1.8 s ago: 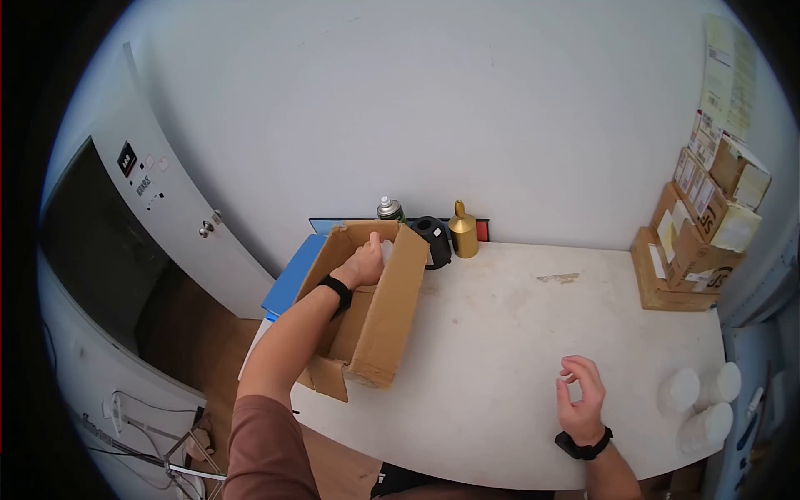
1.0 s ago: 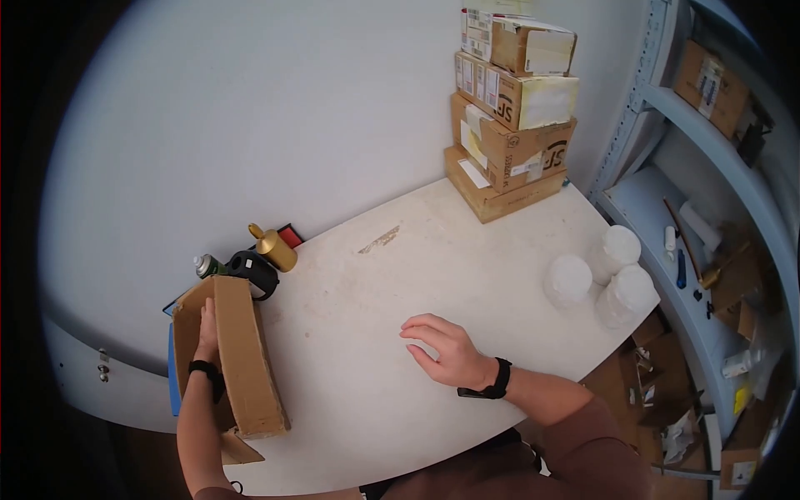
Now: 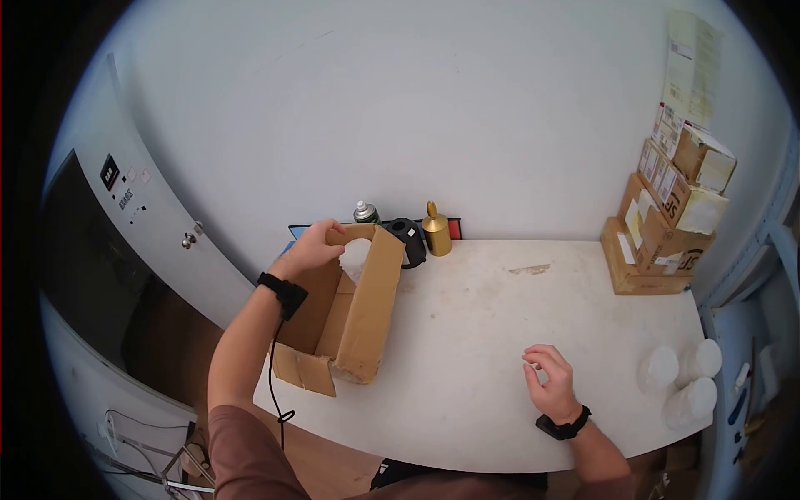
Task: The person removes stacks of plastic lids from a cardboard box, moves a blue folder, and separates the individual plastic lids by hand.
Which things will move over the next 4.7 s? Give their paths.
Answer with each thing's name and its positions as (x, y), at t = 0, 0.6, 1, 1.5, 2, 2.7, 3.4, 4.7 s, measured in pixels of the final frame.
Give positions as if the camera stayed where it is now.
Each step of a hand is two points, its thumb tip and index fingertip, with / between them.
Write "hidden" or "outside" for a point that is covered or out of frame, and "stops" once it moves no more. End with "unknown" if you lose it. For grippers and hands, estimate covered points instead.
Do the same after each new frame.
stack of translucent plastic lids: (658, 369) (658, 369) (646, 367) (626, 367) (502, 347) (501, 343) (507, 354) (511, 359)
left hand: (346, 253)/(343, 235) (513, 394)/(526, 370) (496, 380)/(510, 354) (500, 385)/(514, 357) (525, 362)/(530, 320) (503, 342)/(508, 314) (515, 370)/(509, 330) (516, 377)/(514, 333)
right hand: (528, 366)/(526, 357) (618, 365)/(650, 322) (634, 388)/(660, 342) (623, 382)/(641, 338) (511, 376)/(521, 317) (498, 369)/(520, 316) (506, 383)/(519, 334) (507, 381)/(519, 334)

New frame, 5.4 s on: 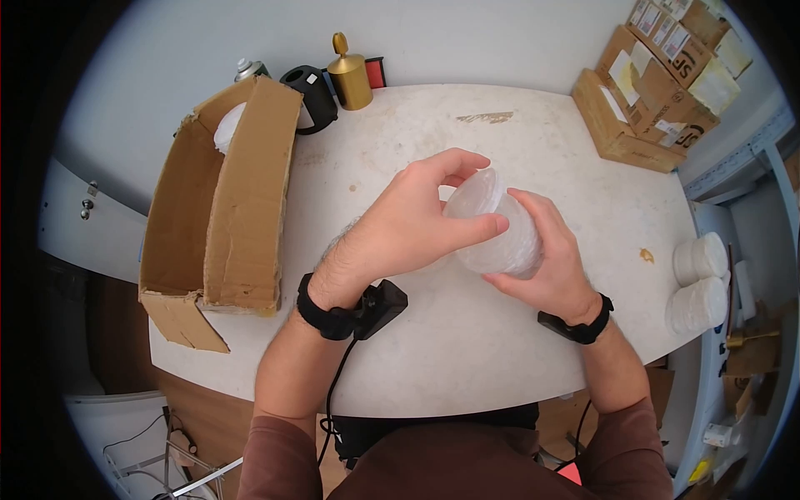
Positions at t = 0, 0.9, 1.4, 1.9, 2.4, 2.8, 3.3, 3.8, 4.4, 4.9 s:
stack of translucent plastic lids: (510, 240) (515, 216) (513, 217) (508, 236) (515, 221) (514, 221) (514, 221) (505, 248) (518, 236) (525, 228)
clear round plastic lid: (472, 204) (441, 235) (443, 237) hidden hidden hidden hidden hidden hidden hidden
clear round plastic lid: hidden hidden hidden (495, 229) (446, 217) (441, 238) (444, 237) (444, 237) hidden hidden
clear round plastic lid: hidden hidden hidden hidden hidden hidden hidden hidden (505, 223) (480, 191)
left hand: (498, 227)/(485, 172) (442, 266)/(432, 215) (431, 264)/(434, 210) (508, 259)/(492, 204) (444, 239)/(432, 185) (432, 257)/(425, 222) (439, 252)/(431, 211) (507, 270)/(497, 196) (510, 255)/(506, 174) (489, 222)/(479, 148)
right hand: (490, 272)/(510, 190) (501, 247)/(535, 178) (499, 249)/(533, 178) (489, 270)/(509, 193) (498, 252)/(531, 180) (498, 252)/(532, 180) (497, 253)/(530, 181) (481, 282)/(499, 201) (495, 262)/(521, 189) (495, 256)/(530, 184)

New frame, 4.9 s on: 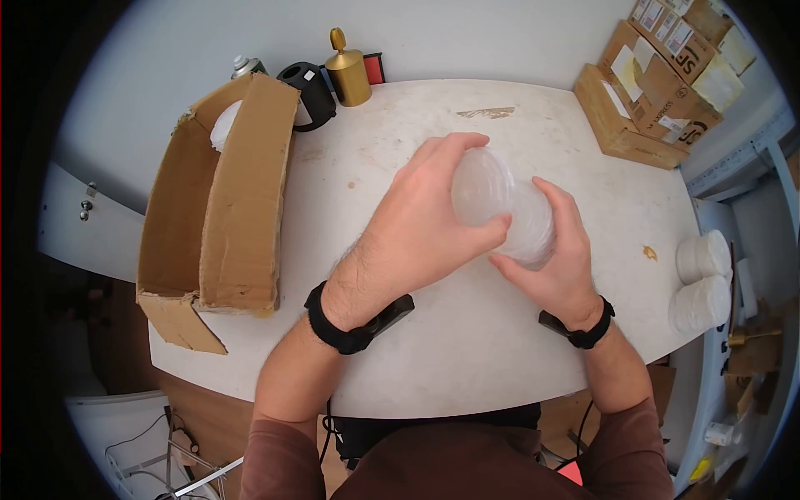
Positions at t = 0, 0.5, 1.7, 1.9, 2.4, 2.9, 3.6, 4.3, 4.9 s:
stack of translucent plastic lids: (528, 225) (523, 217) (523, 219) (522, 217) (515, 223) (515, 235) (521, 223) (519, 239) (531, 233)
clear round plastic lid: (481, 187) (444, 234) (429, 248) hidden hidden hidden hidden hidden hidden
clear round plastic lid: hidden hidden (437, 179) (442, 229) (445, 244) (445, 244) hidden hidden hidden
clear round plastic lid: hidden hidden hidden hidden hidden (503, 229) (446, 237) (410, 224) (410, 224)
left hand: (491, 219)/(480, 143) (439, 255)/(432, 212) (454, 214)/(451, 141) (434, 250)/(435, 199) (459, 225)/(445, 149) (509, 259)/(510, 183) (441, 264)/(434, 213) (522, 274)/(512, 185) (520, 260)/(506, 177)
right hand: (497, 254)/(532, 180) (503, 246)/(545, 176) (501, 252)/(543, 178) (501, 248)/(543, 176) (499, 257)/(537, 182) (492, 265)/(518, 190) (498, 254)/(539, 180) (490, 267)/(520, 190) (495, 258)/(531, 185)

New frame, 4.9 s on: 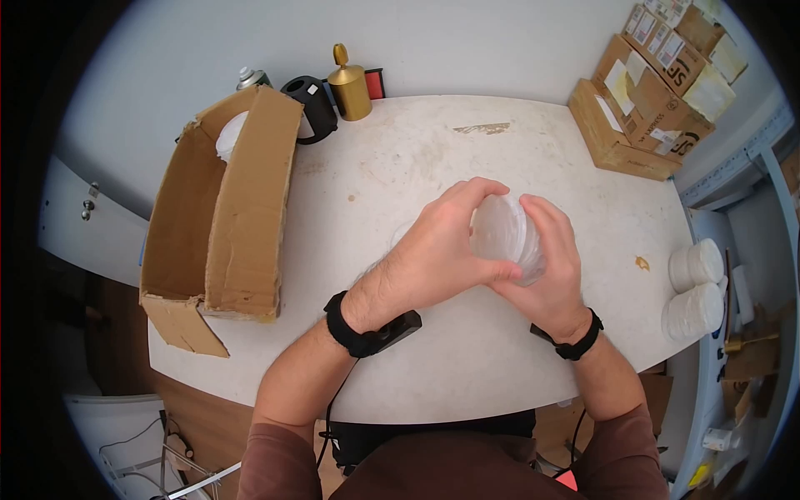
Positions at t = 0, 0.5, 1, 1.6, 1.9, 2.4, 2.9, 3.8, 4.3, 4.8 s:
clear round plastic lid: (499, 230) (501, 228) (498, 232) (499, 231) (494, 220) (440, 239) (441, 247) hidden hidden hidden
clear round plastic lid: hidden hidden hidden hidden hidden hidden hidden (496, 238) (437, 230) (444, 246)
left hand: (511, 270)/(499, 191) (512, 270)/(504, 195) (507, 269)/(497, 199) (506, 270)/(493, 199) (510, 257)/(496, 184) (436, 261)/(429, 206) (436, 276)/(432, 226) (507, 273)/(499, 195) (441, 254)/(436, 182) (433, 272)/(430, 225)

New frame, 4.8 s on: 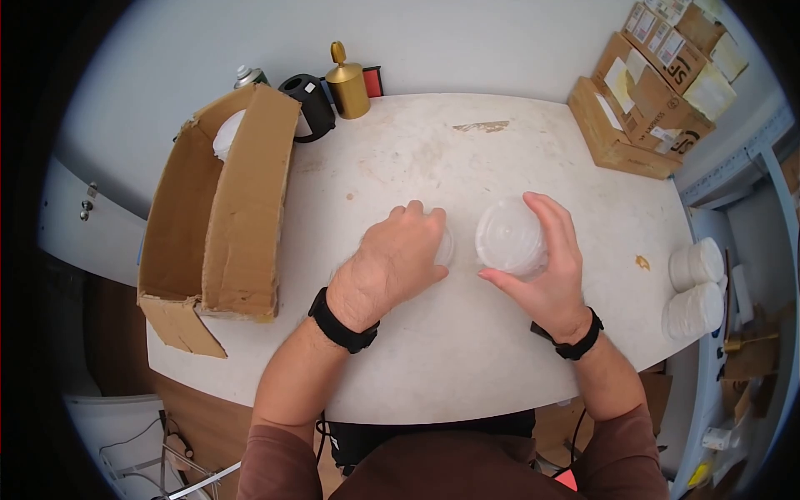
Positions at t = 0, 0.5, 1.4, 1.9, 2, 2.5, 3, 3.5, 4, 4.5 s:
stack of translucent plastic lids: (511, 236) (509, 237) (513, 243) (513, 241) (513, 241) (516, 238) (516, 238) (516, 238) (532, 235) (523, 231)
clear round plastic lid: (442, 245) (405, 233) stops
clear round plastic lid: hidden hidden (498, 235) (498, 231) (498, 231) (501, 227) (502, 227) (502, 227) (503, 214) (434, 216)
left hand: (432, 272)/(428, 224) (437, 280)/(429, 216) (509, 270)/(499, 192) (512, 268)/(501, 192) (514, 268)/(499, 192) (520, 266)/(502, 185) (522, 263)/(504, 185) (521, 262)/(503, 184) (516, 246)/(501, 171) (443, 248)/(435, 176)

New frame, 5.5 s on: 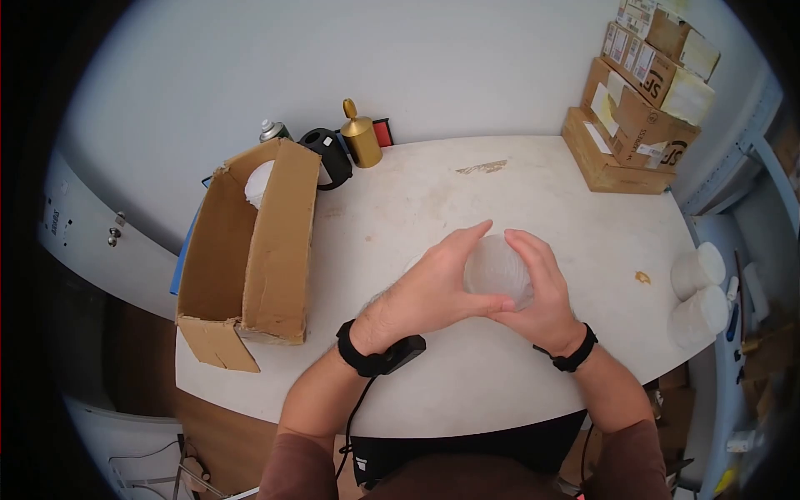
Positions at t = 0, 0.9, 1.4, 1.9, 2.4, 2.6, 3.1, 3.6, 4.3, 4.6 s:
stack of translucent plastic lids: (501, 272) (506, 263) (503, 265) (500, 266) (497, 267) (502, 267) (513, 255) (498, 269) stops
clear round plastic lid: hidden (443, 242) (446, 278) (418, 268) hidden hidden hidden hidden hidden hidden
clear round plastic lid: hidden hidden hidden hidden (489, 261) (489, 258) (490, 246) (445, 275) (451, 276) (453, 283)
left hand: (507, 302)/(482, 218) (458, 274)/(442, 203) (443, 308)/(433, 261) (510, 298)/(479, 214) (499, 292)/(492, 229) (495, 287)/(489, 227) (492, 274)/(488, 205) (428, 300)/(430, 252) (441, 305)/(442, 255) (439, 301)/(442, 254)

